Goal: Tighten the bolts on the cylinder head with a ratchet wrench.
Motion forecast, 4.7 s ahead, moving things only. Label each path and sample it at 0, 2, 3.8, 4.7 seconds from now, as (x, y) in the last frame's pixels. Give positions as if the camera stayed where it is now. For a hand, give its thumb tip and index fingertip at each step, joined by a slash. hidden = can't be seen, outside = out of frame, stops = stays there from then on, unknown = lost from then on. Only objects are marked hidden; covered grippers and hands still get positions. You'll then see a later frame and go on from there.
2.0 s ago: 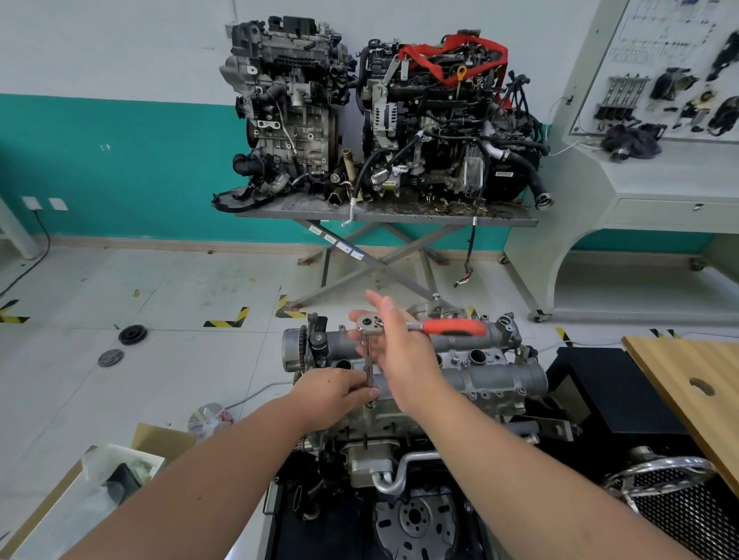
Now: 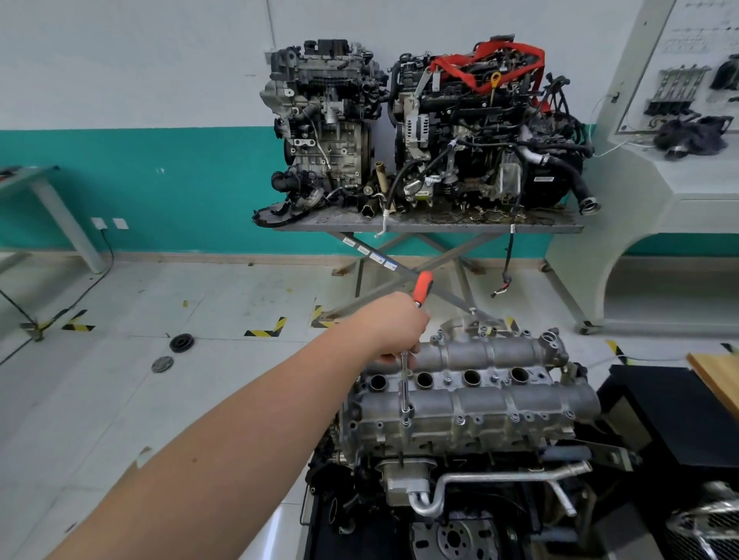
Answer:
red-handled ratchet wrench with extension: hidden hidden (359, 377) (458, 334)

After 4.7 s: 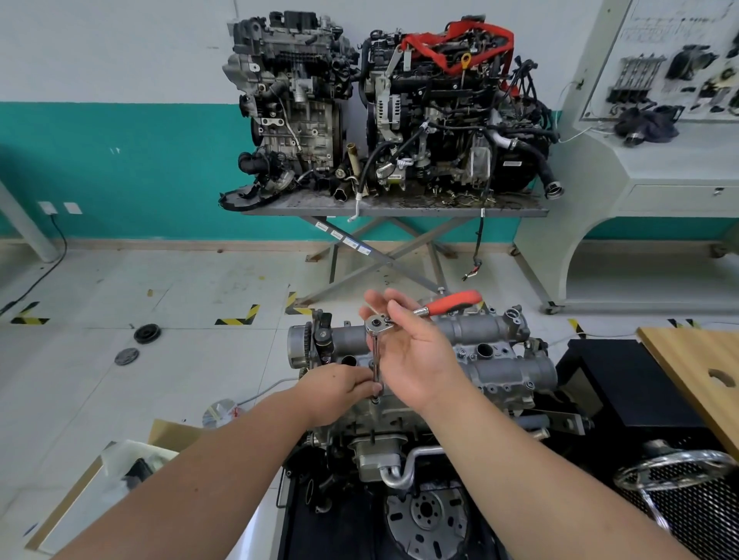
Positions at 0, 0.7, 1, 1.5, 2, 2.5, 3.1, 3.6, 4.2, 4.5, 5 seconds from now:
red-handled ratchet wrench with extension: (425, 311) (334, 372) (325, 327) (371, 291) (414, 304) (418, 352) (390, 381) (327, 331) (400, 297) (401, 297) (420, 313)
left hand: (379, 385)/(367, 399) (367, 383)/(366, 386) (378, 384)/(368, 398) (378, 383)/(369, 394) (377, 383)/(363, 400) (377, 380)/(361, 401) (378, 381)/(367, 400) (379, 386)/(369, 394) (380, 381)/(383, 399) (381, 382)/(371, 400) (380, 384)/(366, 402)
right hand: (386, 304)/(381, 294) (356, 342)/(348, 340) (344, 333)/(343, 330) (350, 305)/(350, 306) (372, 334)/(390, 314) (378, 337)/(374, 322) (365, 334)/(358, 344) (337, 345)/(347, 352) (376, 304)/(377, 305) (393, 318)/(386, 306) (373, 342)/(397, 315)

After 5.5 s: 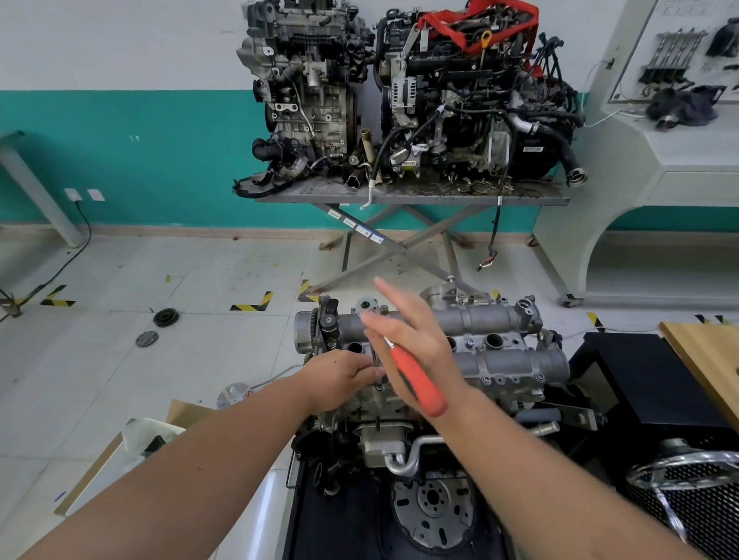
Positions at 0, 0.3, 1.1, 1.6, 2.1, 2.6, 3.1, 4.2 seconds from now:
red-handled ratchet wrench with extension: (398, 353) (388, 368) (397, 279) (405, 282) (410, 348) (372, 372) (339, 293) (426, 292)
left hand: (380, 369)/(359, 387) (369, 373)/(363, 387) (384, 373)/(373, 382) (383, 372)/(370, 381) (376, 369)/(361, 379) (374, 370)/(365, 392) (392, 366)/(378, 390) (386, 364)/(376, 386)
right hand: (367, 326)/(361, 305) (375, 323)/(367, 325) (367, 295)/(369, 293) (379, 334)/(382, 296) (367, 326)/(360, 314) (367, 325)/(369, 330) (345, 315)/(371, 334) (376, 322)/(394, 295)

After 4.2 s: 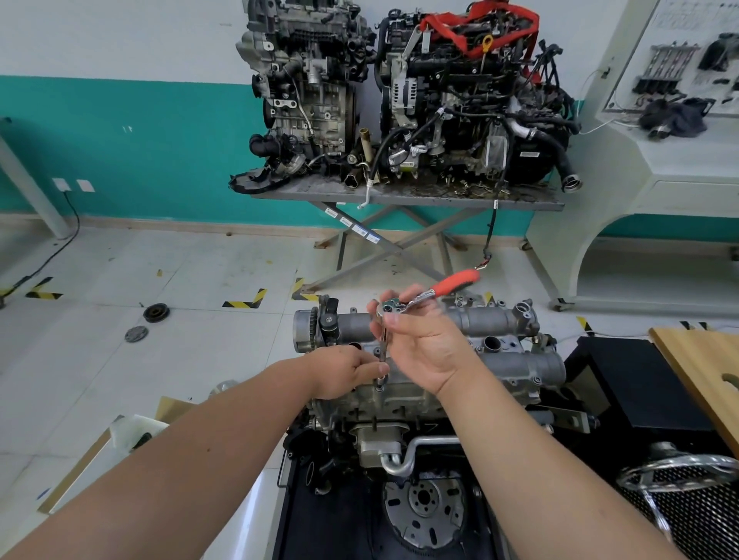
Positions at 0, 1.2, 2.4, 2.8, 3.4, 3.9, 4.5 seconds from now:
red-handled ratchet wrench with extension: (430, 293) (399, 273) (320, 294) (342, 292) (336, 302) (341, 301) (405, 357)
left hand: (386, 365)/(376, 386) (384, 366)/(368, 386) (388, 371)/(379, 384) (389, 370)/(380, 382) (388, 373)/(386, 374) (389, 375)/(387, 375) (383, 369)/(373, 386)
right hand: (381, 322)/(400, 296) (381, 279)/(374, 287) (325, 290)/(338, 316) (351, 291)/(345, 296) (364, 316)/(341, 309) (359, 326)/(345, 314) (373, 327)/(359, 305)

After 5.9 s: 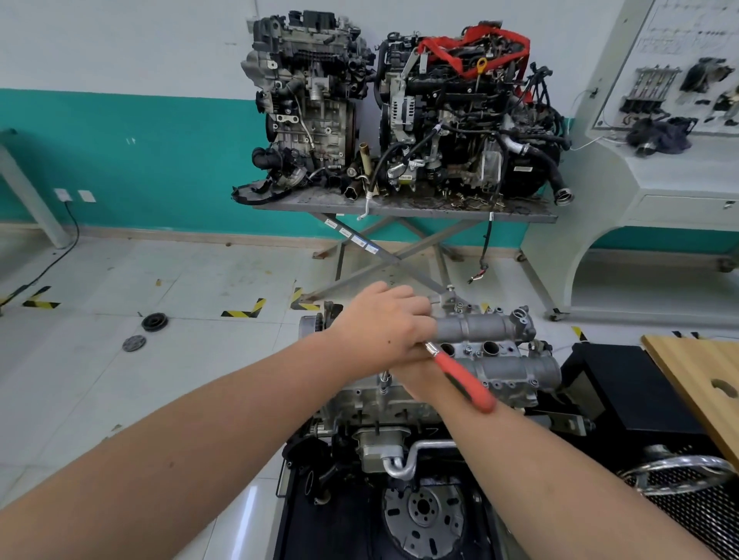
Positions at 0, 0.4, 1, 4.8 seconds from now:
red-handled ratchet wrench with extension: (440, 357) (349, 335) (381, 283) (352, 279)
left hand: (434, 348)/(415, 336) (386, 299)/(411, 301) (399, 289)/(399, 310) (364, 280)/(389, 295)
right hand: (391, 368)/(386, 359) (376, 331)/(367, 343) (376, 370)/(401, 390) (377, 363)/(381, 358)

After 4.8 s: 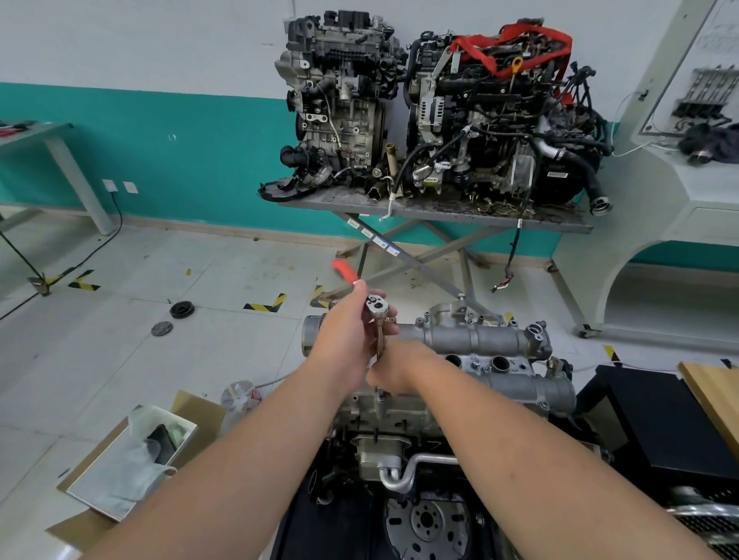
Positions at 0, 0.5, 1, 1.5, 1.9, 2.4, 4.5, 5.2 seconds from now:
red-handled ratchet wrench with extension: (354, 282) (385, 279) (418, 343) (326, 321) (366, 282) (429, 333) (336, 339) (366, 280)
left hand: (364, 284)/(389, 301) (386, 294)/(396, 302) (426, 325)/(397, 328) (366, 286)/(392, 298) (382, 294)/(386, 308) (419, 326)/(389, 323) (362, 288)/(396, 296) (379, 289)/(390, 308)

